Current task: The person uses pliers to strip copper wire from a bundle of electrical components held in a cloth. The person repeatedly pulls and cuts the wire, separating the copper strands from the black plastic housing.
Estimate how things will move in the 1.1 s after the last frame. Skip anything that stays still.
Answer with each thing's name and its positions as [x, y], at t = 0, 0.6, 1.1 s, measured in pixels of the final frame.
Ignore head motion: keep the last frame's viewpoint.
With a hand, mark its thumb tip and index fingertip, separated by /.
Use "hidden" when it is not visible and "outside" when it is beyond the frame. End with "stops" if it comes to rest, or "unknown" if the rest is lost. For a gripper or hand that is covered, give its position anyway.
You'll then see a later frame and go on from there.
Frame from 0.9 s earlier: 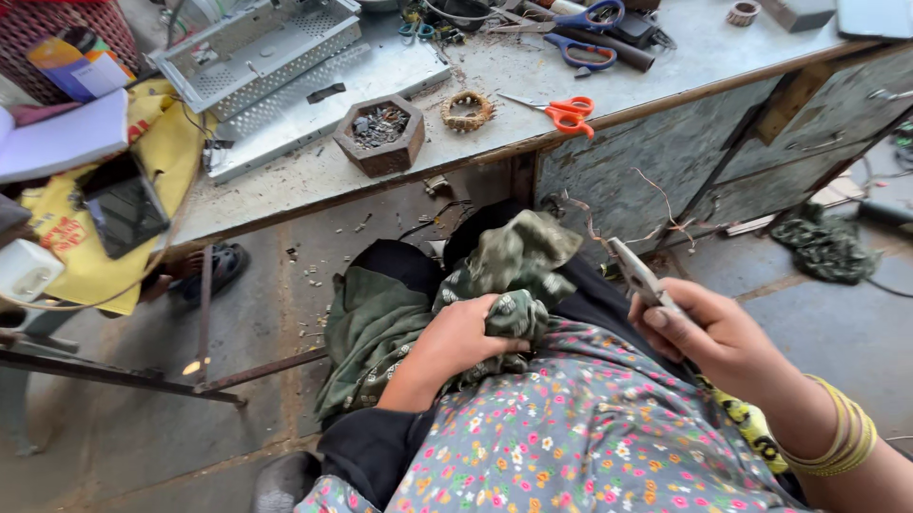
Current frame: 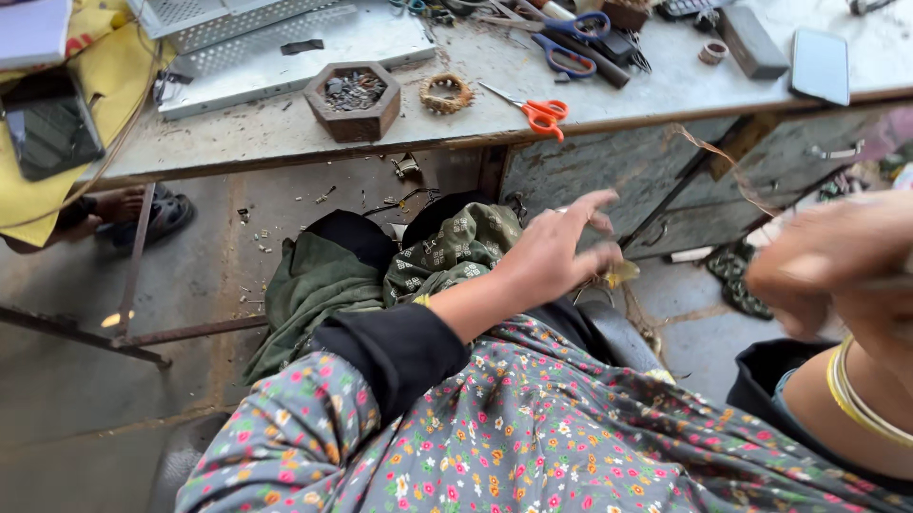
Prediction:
metal pliers: [543, 279] [509, 269] [482, 315]
thin copper wire strand: [730, 164] [454, 142] hidden
left hand: [615, 257]/[609, 200] [393, 153]/[405, 133] [465, 293]/[466, 265]
right hand: [822, 280]/[752, 251] [528, 293]/[520, 285] [493, 333]/[481, 302]

